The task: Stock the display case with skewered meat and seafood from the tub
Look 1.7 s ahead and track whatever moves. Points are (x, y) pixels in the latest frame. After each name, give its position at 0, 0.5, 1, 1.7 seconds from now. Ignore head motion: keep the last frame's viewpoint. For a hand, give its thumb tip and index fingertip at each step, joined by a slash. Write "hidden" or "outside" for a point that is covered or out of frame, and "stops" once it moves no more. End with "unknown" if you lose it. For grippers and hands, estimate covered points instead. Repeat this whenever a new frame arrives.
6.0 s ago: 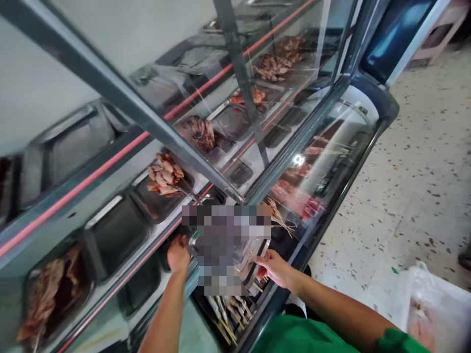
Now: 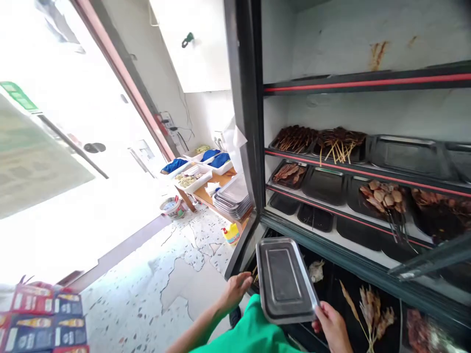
rectangular steel tray: (285, 279) (202, 248) (229, 188) (235, 183)
right hand: (312, 305)/(315, 315) (221, 257)/(226, 265) (233, 199)/(236, 203) (237, 193)/(242, 195)

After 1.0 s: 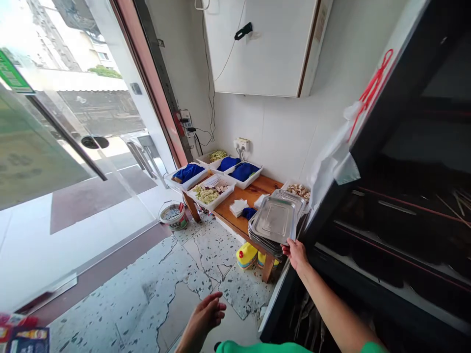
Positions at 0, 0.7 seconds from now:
rectangular steel tray: (277, 220) (278, 210)
left hand: (222, 295)/(222, 295) (235, 242)/(235, 245)
right hand: (285, 237)/(289, 241) (285, 226)/(291, 229)

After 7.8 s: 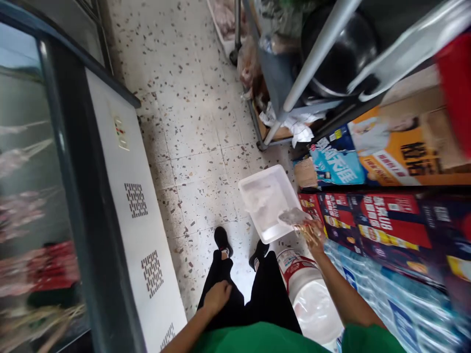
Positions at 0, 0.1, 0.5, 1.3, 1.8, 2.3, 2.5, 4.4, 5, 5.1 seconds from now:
thin clear plastic bag: hidden (298, 216) (310, 225) hidden hidden hidden hidden hidden hidden hidden
bunch of seafood skewers: hidden (307, 226) (297, 252) hidden hidden hidden hidden hidden hidden hidden
left hand: (232, 283)/(232, 292) (257, 272)/(257, 282) (293, 256)/(302, 289) unknown

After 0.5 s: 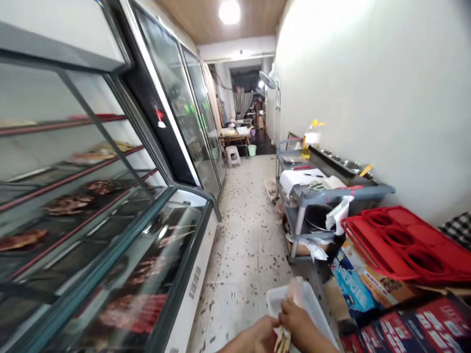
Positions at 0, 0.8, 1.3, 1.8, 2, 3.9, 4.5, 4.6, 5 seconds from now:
thin clear plastic bag: (296, 292) (206, 236) (132, 216) (80, 233) (48, 247) (37, 322) outside outside outside
bunch of seafood skewers: (290, 312) (200, 251) (132, 231) (80, 250) (50, 271) hidden hidden outside outside
left hand: (288, 316)/(290, 336) (192, 305)/(207, 288) (116, 293)/(132, 293) (79, 297)/(95, 301) (78, 293)/(93, 303) unknown
right hand: (284, 323)/(282, 328) (218, 280)/(204, 270) (148, 251)/(148, 255) (114, 257)/(115, 258) (97, 264)/(93, 258) (57, 348)/(74, 330) (122, 280)/(121, 278) (106, 278)/(110, 276) (47, 277)/(65, 287)

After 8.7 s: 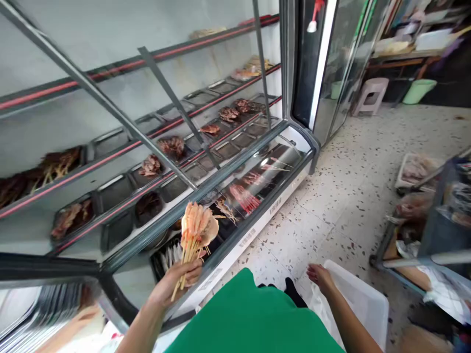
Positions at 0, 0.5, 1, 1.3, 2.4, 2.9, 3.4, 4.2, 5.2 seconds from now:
bunch of seafood skewers: (196, 231) (185, 242) (195, 237) (195, 230) (173, 227) (160, 233) (147, 244) (159, 229) (168, 226)
left hand: (201, 261)/(205, 252) (192, 276)/(190, 276) (196, 269)/(202, 267) (201, 259)/(201, 256) (175, 253)/(182, 248) (164, 256)/(168, 251) (158, 263)/(161, 257) (164, 253)/(165, 242) (154, 255)/(175, 247)
right hand: (306, 261)/(311, 266) (179, 262)/(188, 271) unknown

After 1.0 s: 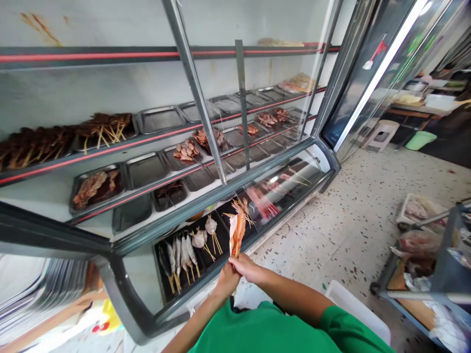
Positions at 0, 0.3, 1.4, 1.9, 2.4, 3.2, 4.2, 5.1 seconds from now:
bunch of seafood skewers: (236, 235) (241, 228) (228, 221) (208, 225) (192, 233) (212, 220) (225, 219) (200, 222)
left hand: (238, 270)/(243, 268) (247, 260)/(244, 256) (229, 250)/(232, 244) (212, 249)/(211, 244) (203, 256)/(201, 250) (218, 247)/(216, 235) (216, 248)/(226, 242) (218, 250)/(216, 249)

